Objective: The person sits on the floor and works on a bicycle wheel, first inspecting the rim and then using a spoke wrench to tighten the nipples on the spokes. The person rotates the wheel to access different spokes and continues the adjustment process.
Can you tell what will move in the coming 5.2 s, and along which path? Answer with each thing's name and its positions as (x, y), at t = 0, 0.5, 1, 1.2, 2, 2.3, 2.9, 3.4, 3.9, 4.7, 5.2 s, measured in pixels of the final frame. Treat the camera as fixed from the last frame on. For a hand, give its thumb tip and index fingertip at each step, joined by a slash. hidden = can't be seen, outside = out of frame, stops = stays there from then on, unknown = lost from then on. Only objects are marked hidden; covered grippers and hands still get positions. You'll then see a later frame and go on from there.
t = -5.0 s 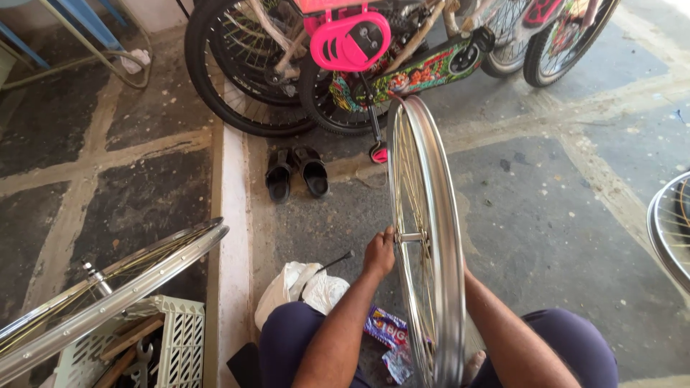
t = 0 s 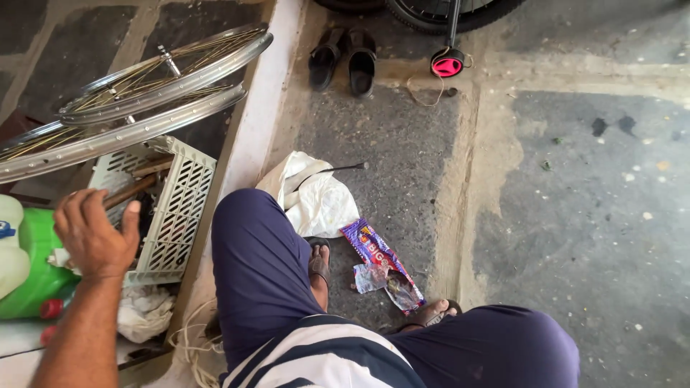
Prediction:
chrome bicycle wheel with gold spokes: (168, 73) (168, 73) (168, 73) (168, 73) (168, 73) (168, 73) (168, 73) (135, 126) (122, 123) (96, 150) (96, 150)
chrome bicycle wheel with gold spokes: hidden (683, 235) (497, 257) (379, 271) (374, 197) (382, 203) (374, 235) (380, 270) (386, 266) (387, 215) (375, 219)
left hand: (132, 208)/(103, 203) (154, 216)/(134, 211) (206, 241)/(191, 231) (281, 293)/(275, 253) (309, 255)/(311, 216) (311, 270)/(309, 223) (159, 125)/(143, 112) (168, 140)/(146, 142) (151, 141)/(138, 145) (311, 198)/(328, 146) (304, 227)/(317, 173)

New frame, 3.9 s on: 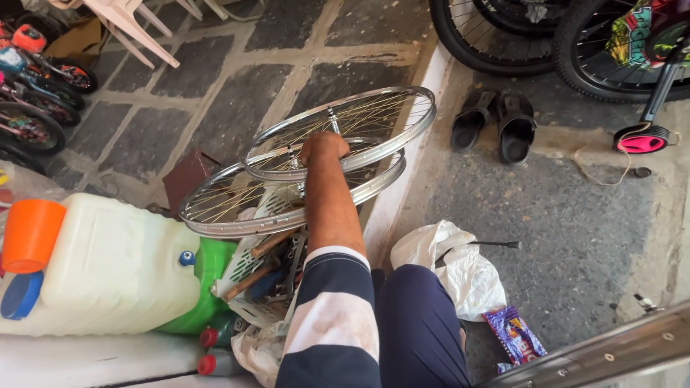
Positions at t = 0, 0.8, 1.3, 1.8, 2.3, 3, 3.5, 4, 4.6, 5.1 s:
chrome bicycle wheel with gold spokes: (339, 131) (398, 157) stops
chrome bicycle wheel with gold spokes: (620, 351) outside (686, 296) outside (642, 280) (589, 271) (596, 252) (594, 258) (605, 249) (597, 267)
small round metal spoke wrench: hidden hidden hidden hidden hidden hidden (595, 274) (569, 288) outside outside
left hand: (344, 151)/(330, 154) (581, 246)/(601, 180) (582, 287)/(609, 216) (567, 353)/(570, 286) (539, 307)/(543, 250) (523, 187)/(533, 146) (511, 194)/(521, 163) (495, 166)/(513, 175) (508, 158)/(506, 182) (510, 173)/(523, 175)
right hand: (582, 285)/(599, 280) (637, 320)/(669, 295) outside outside (581, 280)/(593, 252) (529, 307)/(540, 279) (581, 262)/(578, 255) (561, 289)/(562, 270) outside outside

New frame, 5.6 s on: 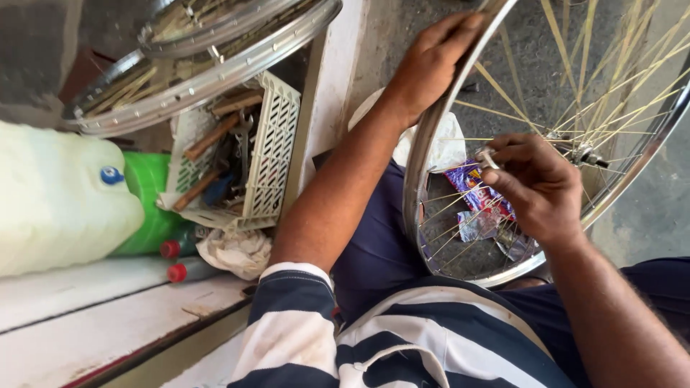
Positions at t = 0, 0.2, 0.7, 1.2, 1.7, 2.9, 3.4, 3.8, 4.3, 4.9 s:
chrome bicycle wheel with gold spokes: (555, 131) (551, 121) (549, 137) (576, 133) (586, 135) stops
small round metal spoke wrench: (487, 160) (516, 155) (485, 182) (473, 174) (475, 169) (474, 174) (446, 176) (443, 181) (451, 175) (457, 172)
left hand: (475, 24)/(493, 21) (533, 44)/outside (522, 28)/(539, 27) (493, 21)/(503, 50) (500, 21)/(506, 51) (496, 26)/(505, 51) stops
right hand: (490, 174)/(496, 159) (515, 169)/(520, 163) (475, 202)/(490, 184) (465, 188)/(471, 174) (467, 189)/(480, 171) (465, 192)/(477, 177) (451, 183)/(448, 172) (435, 197)/(443, 167) (450, 192)/(450, 163) (455, 191)/(465, 172)

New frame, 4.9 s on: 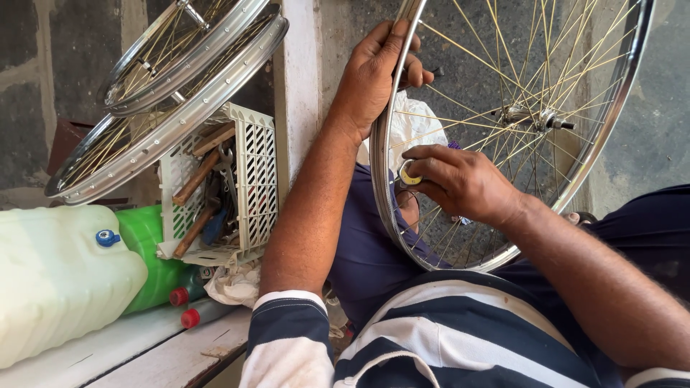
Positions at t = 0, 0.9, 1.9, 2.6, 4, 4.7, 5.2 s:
left hand: (399, 29)/(419, 47) (398, 29)/(419, 48) (400, 30)/(423, 44) (400, 29)/(420, 47) (399, 27)/(419, 46) (405, 22)/(425, 22) (391, 26)/(408, 10)
right hand: (413, 191)/(417, 171) (417, 189)/(419, 171) (410, 190)/(403, 179) (399, 197)/(401, 170) (404, 197)/(403, 175) (404, 198)/(404, 182) (416, 185)/(420, 171)

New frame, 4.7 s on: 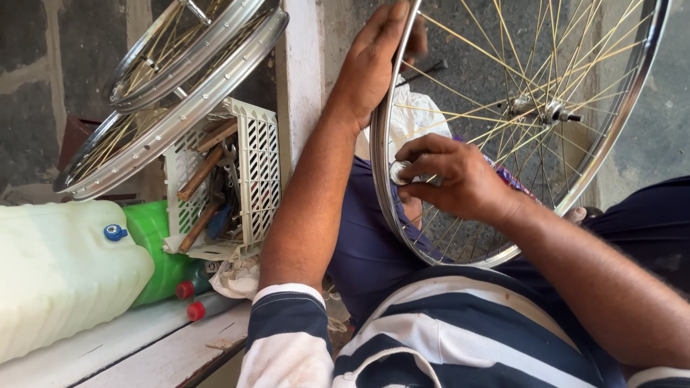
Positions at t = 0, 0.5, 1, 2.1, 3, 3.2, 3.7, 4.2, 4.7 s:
chrome bicycle wheel with gold spokes: (527, 106) (509, 108) (518, 104) (524, 104) (523, 105) (523, 104) (516, 112) (515, 103) (515, 106)
small round metal spoke wrench: (400, 172) (414, 156) (393, 173) (396, 174) (397, 174) (396, 176) (425, 153) (394, 157) (396, 158)
left hand: (402, 15)/(423, 14) (388, 19)/(406, 3) (386, 19)/(408, 35) (389, 20)/(409, 37) (388, 23)/(409, 39) (389, 21)/(409, 34) (421, 47)/(425, 22) (415, 45)/(413, 41) (419, 51)/(416, 41)
right hand: (404, 194)/(403, 177) (416, 180)/(420, 165) (402, 182)/(400, 169) (399, 190)/(402, 172) (396, 197)/(390, 164) (400, 191)/(394, 172) (423, 172)/(427, 158) (399, 171)/(399, 148) (395, 181)/(396, 145)

